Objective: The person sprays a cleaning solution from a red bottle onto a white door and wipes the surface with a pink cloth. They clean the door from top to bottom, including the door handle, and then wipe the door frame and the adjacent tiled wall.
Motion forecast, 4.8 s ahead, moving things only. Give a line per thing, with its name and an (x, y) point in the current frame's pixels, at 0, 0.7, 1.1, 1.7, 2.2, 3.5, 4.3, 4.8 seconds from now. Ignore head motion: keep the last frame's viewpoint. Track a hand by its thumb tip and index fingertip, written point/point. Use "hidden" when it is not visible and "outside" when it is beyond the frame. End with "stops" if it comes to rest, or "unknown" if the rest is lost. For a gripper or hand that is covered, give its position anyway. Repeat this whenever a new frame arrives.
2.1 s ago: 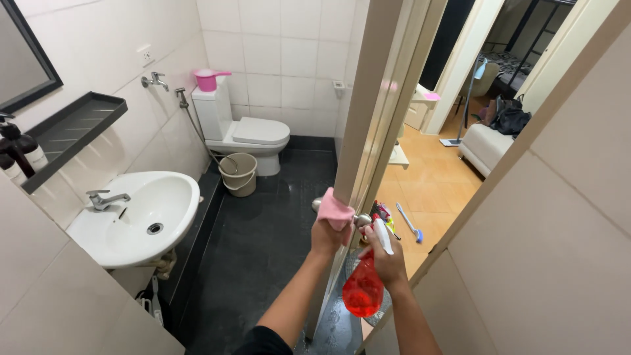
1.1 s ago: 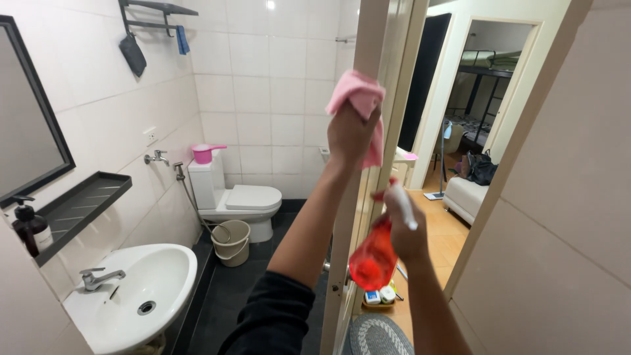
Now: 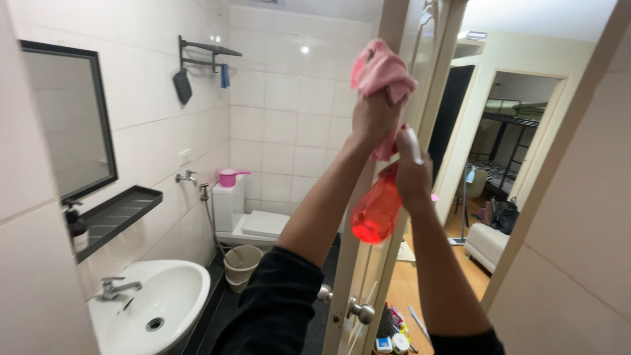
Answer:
pink cloth: (383, 77) (392, 31) (378, 72) (339, 285) outside outside outside outside
red spray bottle: (381, 202) (373, 256) (376, 272) (390, 290) outside outside outside outside
left hand: (405, 90)/(395, 83) (406, 40)/(397, 37) (385, 86)/(375, 91) (357, 290)/(357, 286) outside outside outside outside
right hand: (401, 136)/(391, 141) (374, 198)/(370, 200) (378, 209)/(372, 213) (400, 220)/(389, 219) outside outside/(259, 349) outside outside

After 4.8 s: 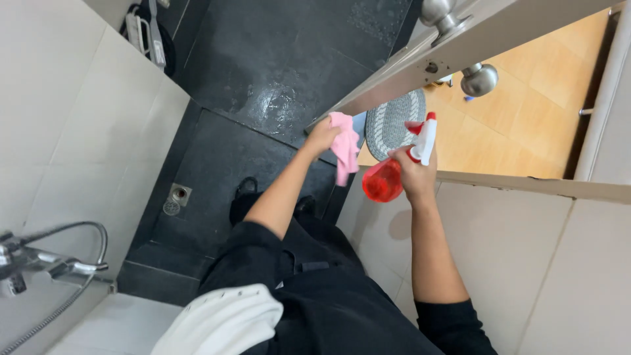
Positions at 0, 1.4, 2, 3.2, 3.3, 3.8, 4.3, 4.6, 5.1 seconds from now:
pink cloth: (344, 144) (361, 120) (402, 111) (410, 76) (412, 72) (392, 82) (488, 134) (498, 90) (610, 111)
red spray bottle: (390, 175) (400, 175) (410, 199) (415, 195) (414, 199) (424, 197) (445, 229) (595, 211) outside
white paneled door: (434, 59) (434, 59) (434, 59) (434, 59) (434, 59) (434, 59) (434, 59) (434, 59) outside
left hand: (340, 129)/(343, 120) (358, 118)/(370, 109) (420, 121)/(415, 100) (423, 71)/(418, 70) (426, 67)/(421, 65) (399, 81)/(406, 94) (471, 126)/(491, 133) (506, 115)/(503, 98) outside/(619, 105)
right hand: (393, 153)/(410, 125) (410, 140)/(419, 132) (419, 174)/(427, 165) (427, 181)/(456, 158) (426, 187)/(451, 166) (437, 191)/(452, 171) (473, 217)/(491, 198) outside outside

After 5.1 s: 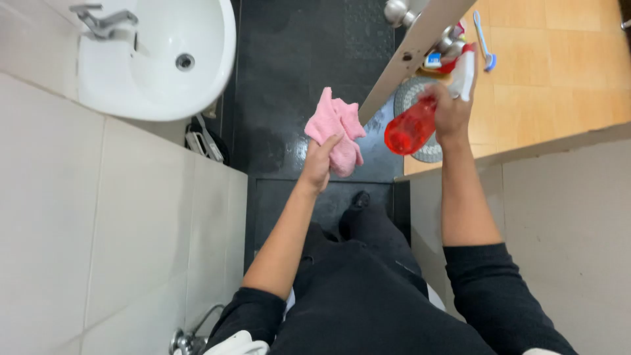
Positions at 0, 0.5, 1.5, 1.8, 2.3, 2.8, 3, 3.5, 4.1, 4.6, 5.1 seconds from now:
pink cloth: (335, 126) (362, 55) outside outside outside outside outside outside outside outside outside
red spray bottle: (419, 120) (400, 115) outside outside outside outside outside outside outside outside outside
white paneled door: (414, 47) (450, 2) outside outside outside outside outside outside outside outside outside
left hand: (339, 132)/(346, 120) (385, 76)/(381, 61) outside outside outside outside outside outside outside outside outside
right hand: (432, 86)/(472, 45) (402, 80)/(410, 41) outside outside outside outside outside outside outside outside outside

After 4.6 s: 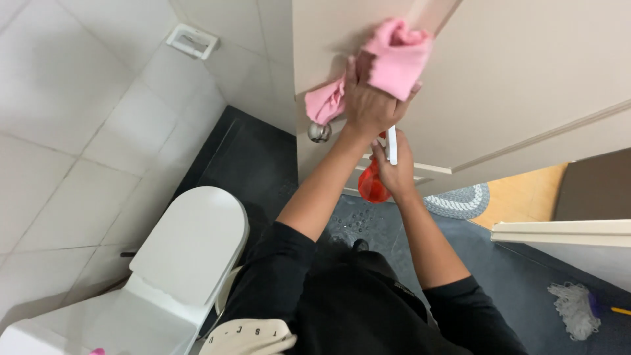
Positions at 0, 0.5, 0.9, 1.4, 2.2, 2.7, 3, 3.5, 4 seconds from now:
pink cloth: (392, 63) (430, 82) (393, 107) (368, 53) (381, 83) outside (392, 77) (415, 13) outside
red spray bottle: (376, 177) (424, 191) (434, 187) (422, 188) (453, 156) (443, 169) (472, 151) (497, 140) (510, 130)
left hand: (404, 82)/(393, 60) (442, 109)/(437, 80) (419, 110)/(408, 90) (418, 54)/(402, 50) (377, 84)/(382, 53) outside (414, 72)/(402, 36) outside outside
right hand: (374, 141)/(382, 130) (430, 156)/(436, 144) (442, 154)/(443, 137) (429, 156)/(427, 136) (454, 109)/(454, 102) (450, 125)/(449, 110) (490, 100)/(486, 80) (523, 86)/(515, 56) (545, 66)/(531, 38)

